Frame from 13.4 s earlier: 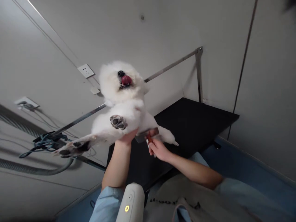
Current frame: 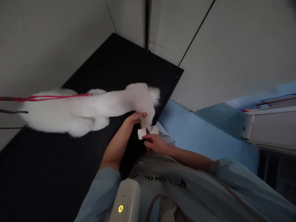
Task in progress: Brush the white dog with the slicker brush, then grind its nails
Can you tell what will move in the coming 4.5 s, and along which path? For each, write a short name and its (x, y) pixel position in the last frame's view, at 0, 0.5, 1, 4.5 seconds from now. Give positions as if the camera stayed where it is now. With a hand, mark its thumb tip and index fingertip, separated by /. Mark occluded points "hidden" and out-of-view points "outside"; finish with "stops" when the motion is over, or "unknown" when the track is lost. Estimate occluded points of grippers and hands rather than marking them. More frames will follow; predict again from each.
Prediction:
wooden-handled slicker brush: (148, 133) (147, 137) (142, 111) (135, 156)
fluffy white dog: (99, 106) (104, 107) (102, 105) (110, 122)
left hand: (147, 110)/(147, 111) (143, 109)/(146, 112) (132, 110)/(141, 114) (120, 160)/(120, 163)
right hand: (145, 141)/(141, 136) (146, 142)/(140, 138) (142, 130)/(137, 126) (140, 167)/(138, 171)

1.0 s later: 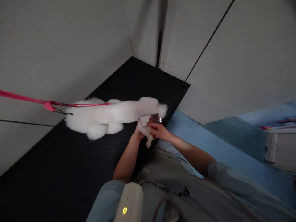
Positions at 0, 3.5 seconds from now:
wooden-handled slicker brush: (151, 120) (141, 163)
fluffy white dog: (118, 113) (122, 128)
left hand: (142, 119)/(149, 123) (126, 167)/(126, 170)
right hand: (150, 138)/(145, 134) (145, 176)/(143, 180)

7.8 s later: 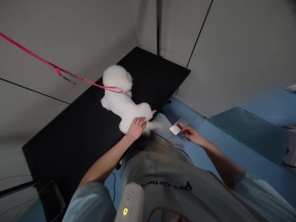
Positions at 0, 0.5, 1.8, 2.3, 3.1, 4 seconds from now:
wooden-handled slicker brush: (179, 126) (166, 131) (144, 109) (140, 111) (133, 123) (138, 120)
left hand: (144, 127)/(145, 123) (134, 110)/(137, 109) (123, 113)/(124, 108) (123, 114)/(124, 110) (121, 113)/(131, 108) (122, 110)/(134, 107)
right hand: (183, 134)/(181, 130) (164, 130)/(165, 131) (146, 107)/(147, 106) (143, 107)/(145, 106) (138, 112)/(139, 111) (145, 108)/(147, 107)

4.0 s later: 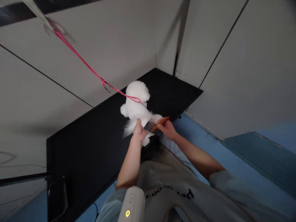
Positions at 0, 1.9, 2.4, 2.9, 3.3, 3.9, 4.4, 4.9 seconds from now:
wooden-handled slicker brush: (153, 129) (156, 124) (159, 119) (163, 112) (153, 128) (153, 129) (162, 117) (159, 123)
left hand: (138, 118)/(149, 117) (142, 117)/(150, 119) (147, 120)/(148, 124) (145, 121)/(145, 119) (144, 120)/(145, 119) (145, 118)/(146, 119) (145, 119)/(147, 119) (145, 120)/(149, 121)

